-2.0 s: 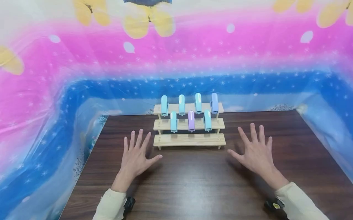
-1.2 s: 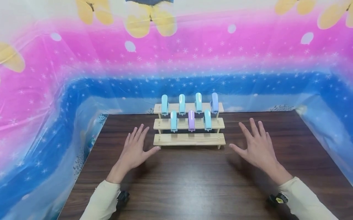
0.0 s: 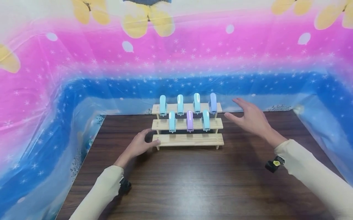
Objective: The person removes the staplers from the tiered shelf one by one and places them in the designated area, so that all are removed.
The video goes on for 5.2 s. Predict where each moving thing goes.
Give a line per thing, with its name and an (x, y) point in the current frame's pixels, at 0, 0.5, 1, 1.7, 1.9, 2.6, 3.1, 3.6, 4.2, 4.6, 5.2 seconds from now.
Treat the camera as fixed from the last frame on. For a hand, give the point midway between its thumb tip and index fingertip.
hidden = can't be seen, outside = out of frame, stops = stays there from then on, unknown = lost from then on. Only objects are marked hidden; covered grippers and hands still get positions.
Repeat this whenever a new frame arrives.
periwinkle blue stapler: (213, 103) (213, 103) (213, 103) (213, 102) (214, 102) (223, 101) (230, 104) (234, 110) (234, 119) (234, 123) (234, 128)
right hand: (222, 107) (215, 102) (208, 103) (206, 105) (207, 104) (216, 103) (223, 106) (227, 111) (228, 119) (229, 123) (228, 128)

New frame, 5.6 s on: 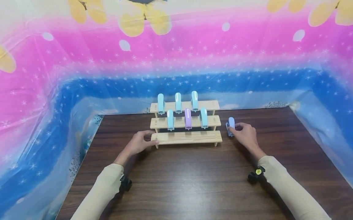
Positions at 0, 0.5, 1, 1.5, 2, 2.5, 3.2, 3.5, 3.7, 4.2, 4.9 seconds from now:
right hand: (226, 126) (227, 122) (225, 113) (218, 106) (206, 103) (197, 102) (190, 102) (190, 103) (190, 103) (190, 103) (194, 100)

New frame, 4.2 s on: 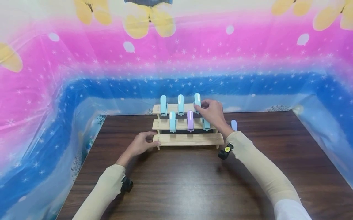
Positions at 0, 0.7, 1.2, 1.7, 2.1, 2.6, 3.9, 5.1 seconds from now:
light turquoise stapler: (197, 102) (202, 99) (216, 96) (230, 100) (239, 105) (245, 116) (244, 129) (244, 129)
right hand: (193, 105) (197, 102) (209, 100) (223, 103) (232, 108) (239, 116) (239, 128) (226, 110)

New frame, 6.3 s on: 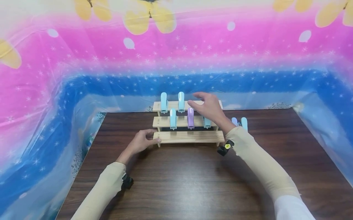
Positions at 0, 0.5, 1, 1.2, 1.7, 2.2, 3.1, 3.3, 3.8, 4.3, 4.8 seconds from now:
light turquoise stapler: (181, 101) (181, 101) (181, 102) (181, 101) (181, 100) (187, 94) (215, 93) (222, 93) (236, 96) (246, 103) (253, 109)
right hand: (186, 99) (179, 101) (176, 104) (176, 105) (177, 103) (182, 98) (209, 97) (215, 97) (229, 99) (239, 105) (246, 110)

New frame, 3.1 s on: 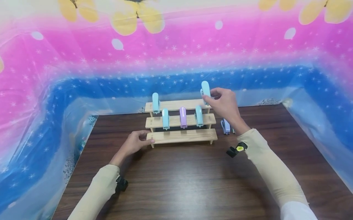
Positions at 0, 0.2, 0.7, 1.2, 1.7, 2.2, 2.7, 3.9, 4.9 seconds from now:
light turquoise stapler: (206, 92) (212, 91) (226, 94) (236, 100) (243, 106) (248, 113) (247, 119) (245, 123) (244, 123)
right hand: (200, 96) (206, 95) (219, 97) (230, 103) (237, 107) (241, 113) (241, 118) (240, 122) (241, 108)

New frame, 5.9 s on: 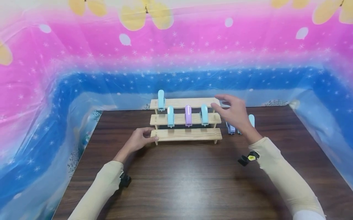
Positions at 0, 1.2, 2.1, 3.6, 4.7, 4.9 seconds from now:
light turquoise stapler: (161, 100) (161, 100) (161, 100) (161, 100) (164, 90) (167, 88)
right hand: (208, 101) (169, 95) (160, 100) (158, 106) (160, 96) (163, 94)

